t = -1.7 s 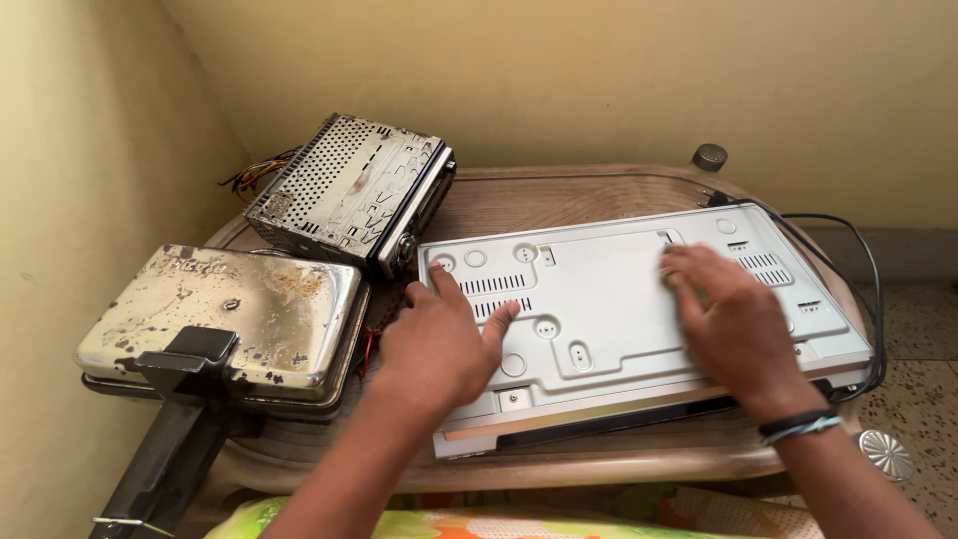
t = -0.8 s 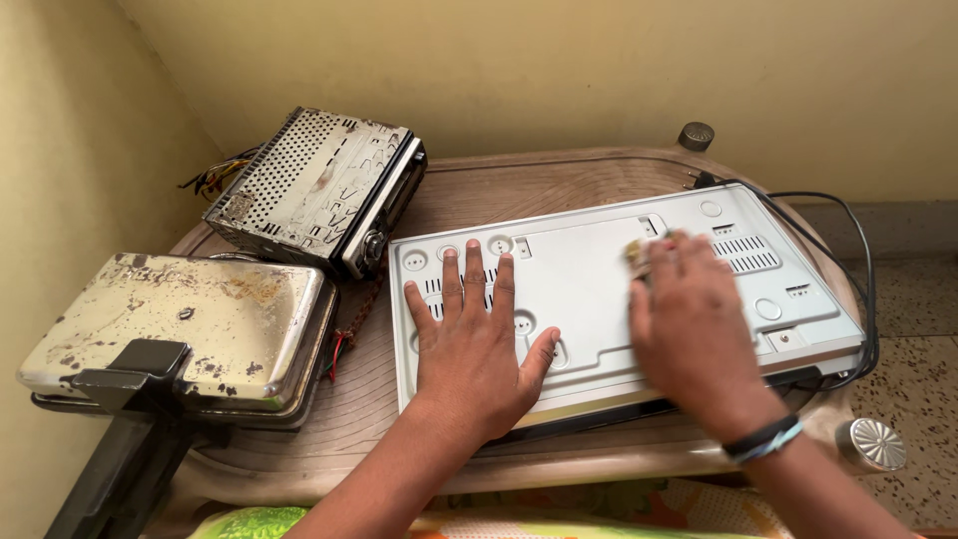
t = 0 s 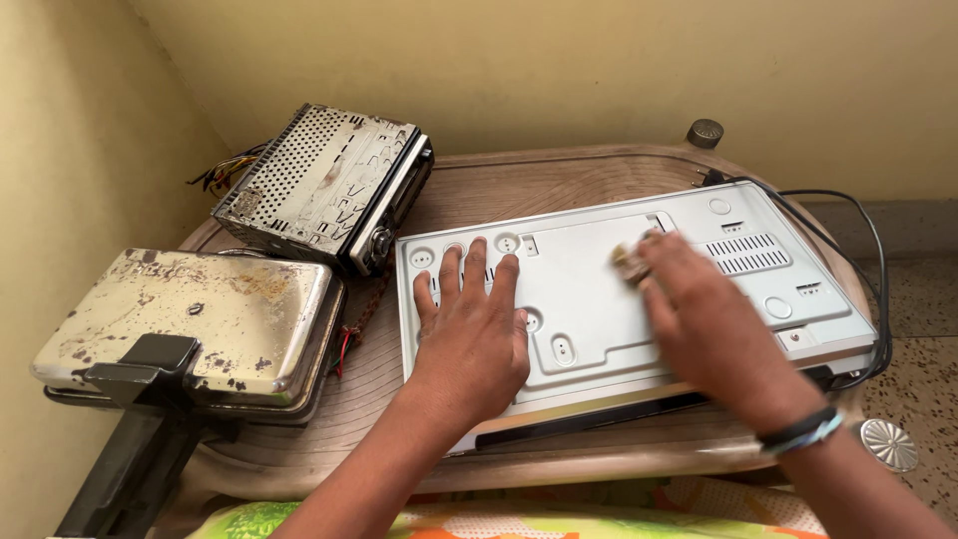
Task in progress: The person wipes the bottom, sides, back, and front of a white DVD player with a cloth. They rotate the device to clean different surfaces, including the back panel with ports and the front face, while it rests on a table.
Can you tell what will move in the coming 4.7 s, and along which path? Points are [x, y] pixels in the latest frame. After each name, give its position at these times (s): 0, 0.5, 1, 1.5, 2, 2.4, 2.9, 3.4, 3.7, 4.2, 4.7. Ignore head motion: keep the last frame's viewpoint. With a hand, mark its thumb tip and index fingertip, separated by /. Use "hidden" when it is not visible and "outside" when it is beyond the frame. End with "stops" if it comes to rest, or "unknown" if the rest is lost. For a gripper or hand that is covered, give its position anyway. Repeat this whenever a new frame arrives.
small patterned cloth: [630, 265] [608, 277] [599, 283] [653, 263] [689, 243] [673, 239] [561, 299] [568, 272] [572, 245] [560, 229] [572, 219]
left hand: [516, 322]/[507, 255] [526, 325]/[500, 244] [521, 328]/[495, 238] [524, 335]/[501, 244] [504, 317]/[500, 250] [524, 321]/[500, 244] [526, 323]/[495, 244] [530, 321]/[500, 238] [525, 322]/[496, 242] stops
right hand: [648, 290]/[641, 257] [630, 305]/[621, 270] [621, 316]/[616, 272] [674, 290]/[666, 256] [703, 265]/[704, 238] [681, 259]/[679, 231] [587, 314]/[567, 275] [582, 291]/[570, 258] [569, 277]/[577, 238] [554, 227]/[557, 213] [576, 222]/[571, 213]

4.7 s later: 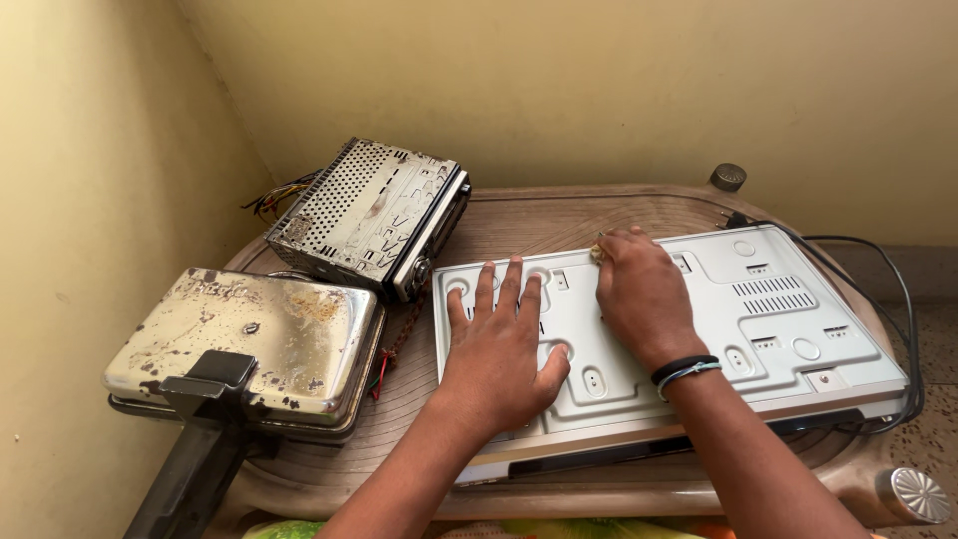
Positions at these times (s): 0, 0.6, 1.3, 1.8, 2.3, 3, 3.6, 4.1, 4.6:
small patterned cloth: [599, 253] [633, 252] [661, 252] [724, 242] [720, 248] [731, 243] [741, 242] [748, 246] [757, 250]
right hand: [603, 256]/[598, 246] [636, 256]/[633, 239] [669, 272]/[662, 249] [738, 257]/[736, 232] [731, 263]/[741, 238] [744, 255]/[754, 230] [740, 256]/[761, 242] [725, 254]/[774, 238] [732, 257]/[787, 246]

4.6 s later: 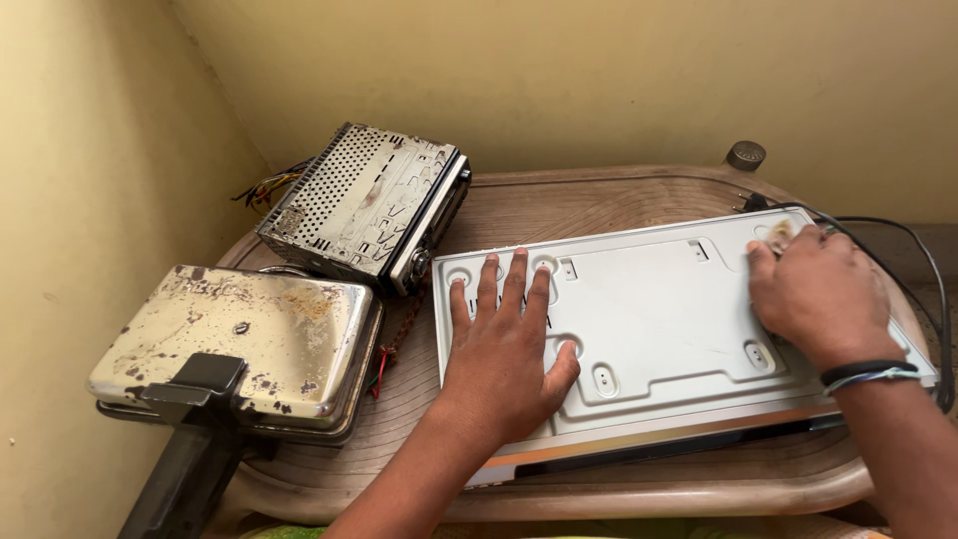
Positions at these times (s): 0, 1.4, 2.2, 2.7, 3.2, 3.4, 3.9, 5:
small patterned cloth: [780, 238] [766, 268] [791, 257] [822, 270] [830, 287] [842, 282] [677, 310] [649, 318]
right hand: [754, 246]/[813, 233] [733, 288]/[806, 262] [764, 272]/[827, 255] [795, 292]/[854, 278] [834, 313]/[864, 285] [854, 304]/[864, 272] [698, 343]/[695, 295] [632, 325]/[626, 308]

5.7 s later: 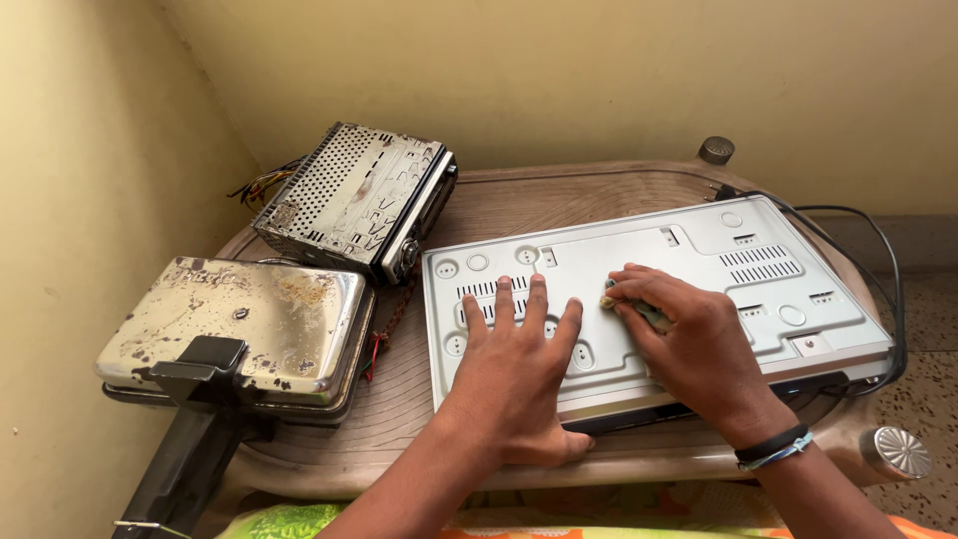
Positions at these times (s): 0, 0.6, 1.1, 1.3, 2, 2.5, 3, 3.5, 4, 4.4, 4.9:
white DVD player: [645, 322] [643, 326] [651, 328] [650, 328] [655, 326] [666, 339] [678, 343] [667, 345] stops
small patterned cloth: [629, 305] [629, 309] [599, 321] [586, 326] [606, 306] [622, 293] [515, 283] [492, 281] [476, 315] [560, 313] [607, 280]
left hand: [579, 443]/[564, 304] [525, 351]/[448, 276] [475, 309]/[418, 282] [474, 316]/[422, 291] [479, 309]/[434, 298] [460, 307]/[466, 321] [484, 309]/[480, 311] [420, 293]/[474, 296] [423, 292]/[477, 305] [426, 291]/[473, 299] [433, 293]/[473, 308]
right hand: [617, 312]/[613, 293] [614, 321]/[609, 303] [586, 327]/[583, 311] [574, 333]/[571, 317] [600, 311]/[591, 301] [611, 300]/[600, 281] [533, 310]/[522, 276] [505, 301]/[495, 281] [491, 323]/[474, 307] [549, 313]/[542, 302] [584, 286]/[580, 263]

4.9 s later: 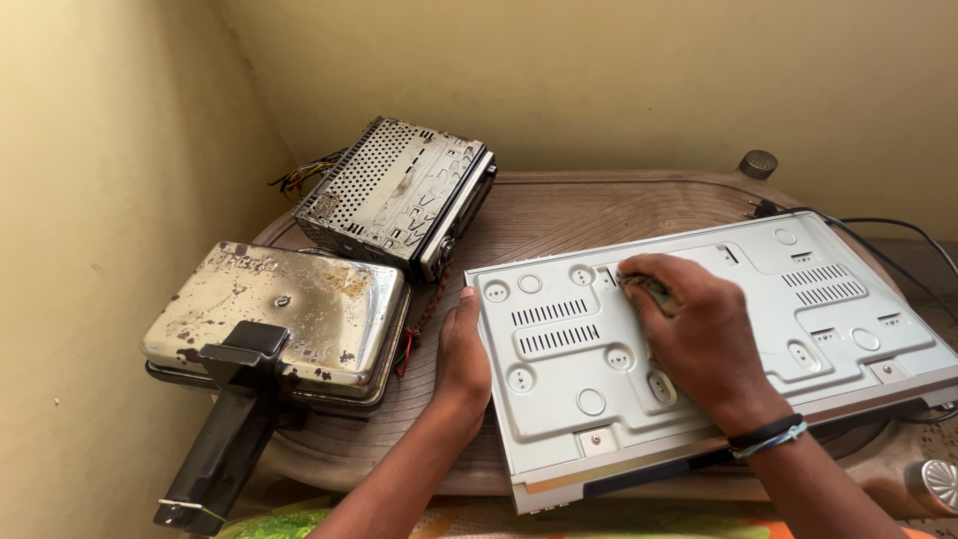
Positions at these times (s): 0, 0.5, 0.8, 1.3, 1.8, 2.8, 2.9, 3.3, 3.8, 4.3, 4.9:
white DVD player: [707, 352] [707, 354] [705, 353] [706, 352] [706, 352] [700, 353] [700, 354] [699, 357] [702, 356] [708, 341] [707, 258]
small patterned cloth: [648, 289] [612, 322] [567, 360] [593, 342] [612, 318] [667, 285] [672, 282] [691, 271] [703, 276] [703, 269] [832, 263]
left hand: [468, 293]/[504, 310] [469, 290]/[506, 304] [469, 292]/[507, 307] [476, 294]/[499, 314] [479, 296]/[500, 315] [480, 300]/[498, 319] [479, 300]/[497, 320] [482, 299]/[498, 322] [499, 300]/[500, 321] [524, 284]/[501, 281] [555, 273]/[495, 214]
right hand: [625, 293]/[621, 270] [581, 323]/[572, 312] [550, 362]/[541, 343] [572, 341]/[576, 327] [595, 323]/[598, 302] [655, 277]/[656, 238] [622, 311]/[622, 266] [683, 285]/[704, 238] [719, 286]/[711, 258] [715, 269]/[705, 242] [891, 219]/[887, 194]

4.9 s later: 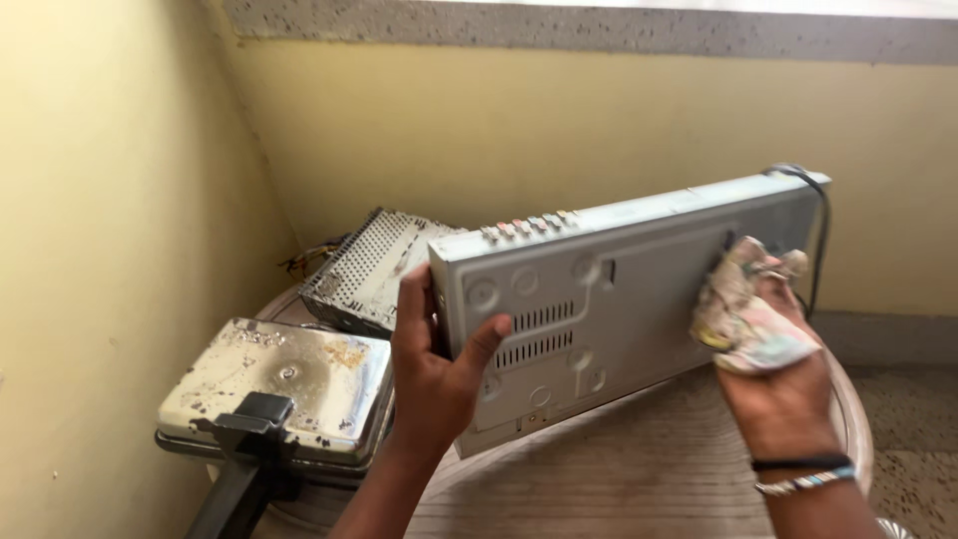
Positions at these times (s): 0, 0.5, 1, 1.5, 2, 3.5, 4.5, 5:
white DVD player: [629, 307] [679, 302] [660, 307] [683, 314] [697, 373] [676, 309] [669, 361] [671, 399]
small patterned cloth: [751, 310] [954, 281] [692, 254] [814, 253] [779, 374] [854, 381] [875, 456] [838, 477]
left hand: [509, 319]/[462, 270] [510, 348]/[467, 285] [502, 331]/[459, 304] [495, 321]/[465, 329] [470, 372]/[471, 353] [423, 298]/[446, 315] [382, 285]/[409, 295] [370, 297]/[406, 316]
right hand: [792, 274]/[787, 253] outside [699, 242]/[687, 234] [852, 250]/[818, 248] [781, 345]/[755, 335] [839, 323]/[853, 329] [899, 414]/[893, 413] [812, 388]/[799, 395]

